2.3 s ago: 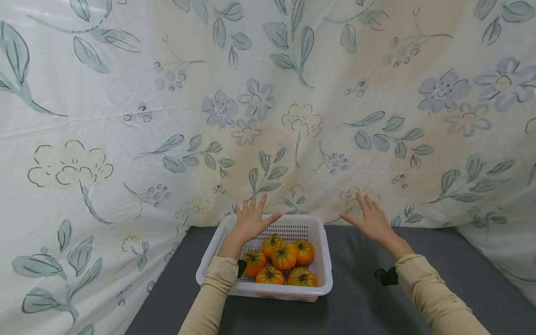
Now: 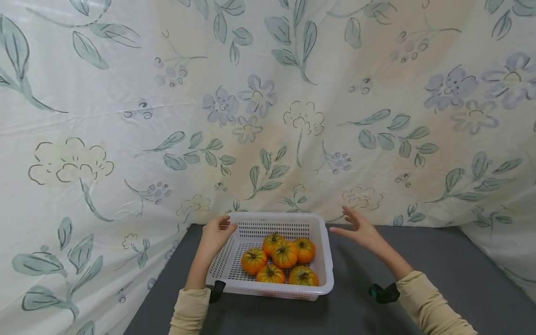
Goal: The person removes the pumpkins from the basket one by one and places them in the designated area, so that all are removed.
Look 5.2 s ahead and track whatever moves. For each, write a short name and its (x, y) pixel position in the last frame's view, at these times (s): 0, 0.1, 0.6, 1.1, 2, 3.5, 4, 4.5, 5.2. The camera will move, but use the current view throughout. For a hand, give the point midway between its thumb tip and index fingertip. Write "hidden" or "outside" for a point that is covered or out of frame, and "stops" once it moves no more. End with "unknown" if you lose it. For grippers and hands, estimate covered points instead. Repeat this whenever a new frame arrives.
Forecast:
left hand: (234, 222) (230, 224) (211, 233) (203, 242) (205, 251) stops
right hand: (341, 217) (339, 218) (330, 220) (320, 221) (307, 224) (291, 229) (289, 233) (287, 238) (286, 246)

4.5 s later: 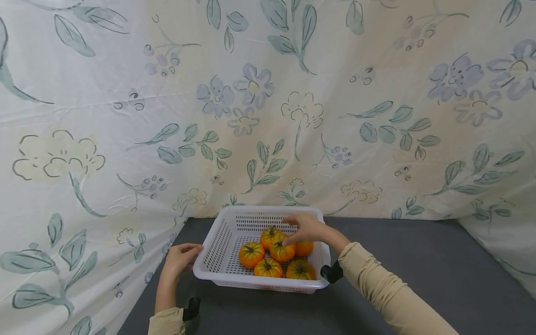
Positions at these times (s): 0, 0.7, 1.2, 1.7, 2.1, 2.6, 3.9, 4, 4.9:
small orange pumpkin: (282, 248) (282, 248) (282, 248) (282, 247) (282, 248) (281, 247) (284, 240) (285, 240) (290, 232)

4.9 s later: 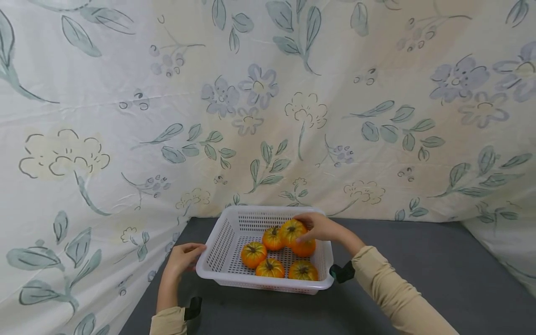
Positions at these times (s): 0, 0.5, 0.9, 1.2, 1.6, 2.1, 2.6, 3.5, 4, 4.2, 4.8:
small orange pumpkin: (293, 233) (299, 228) (302, 224) (306, 220) (313, 216) (320, 215) (327, 215) (340, 220) (344, 227) (346, 230) (351, 240)
right hand: (296, 229) (302, 224) (308, 220) (312, 217) (319, 213) (326, 212) (334, 212) (347, 217) (350, 224) (353, 227) (359, 238)

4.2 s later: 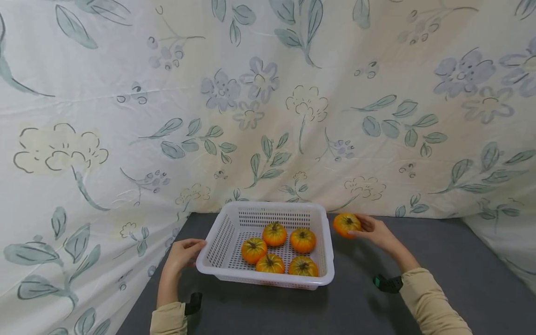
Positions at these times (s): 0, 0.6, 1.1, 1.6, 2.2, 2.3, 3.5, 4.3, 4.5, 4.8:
small orange pumpkin: (348, 225) (353, 235) stops
right hand: (354, 222) (360, 234) (362, 237) (363, 237) (364, 236) (364, 234) (349, 210) (335, 205) (331, 205) (326, 205)

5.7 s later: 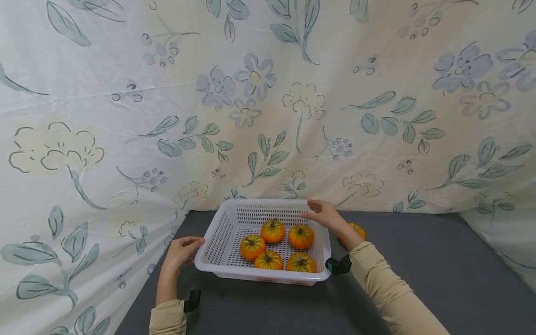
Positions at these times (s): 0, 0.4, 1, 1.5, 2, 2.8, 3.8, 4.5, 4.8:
small orange pumpkin: (301, 237) (301, 237) (301, 237) (301, 237) (301, 237) (297, 237) (294, 236) (291, 229) (291, 226)
right hand: (307, 207) (302, 211) (295, 222) (291, 225) (292, 228) (297, 235) (298, 236) (296, 227) (295, 224)

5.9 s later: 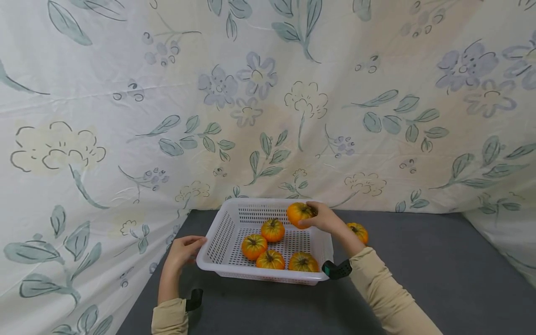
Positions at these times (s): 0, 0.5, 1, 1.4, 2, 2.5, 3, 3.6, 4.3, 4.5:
small orange pumpkin: (301, 215) (308, 210) (319, 209) (328, 208) (340, 212) (353, 214) (365, 219) (375, 226) (382, 236) (383, 237)
right hand: (305, 213) (313, 209) (324, 206) (333, 206) (346, 209) (359, 213) (372, 218) (382, 224) (390, 233) (390, 235)

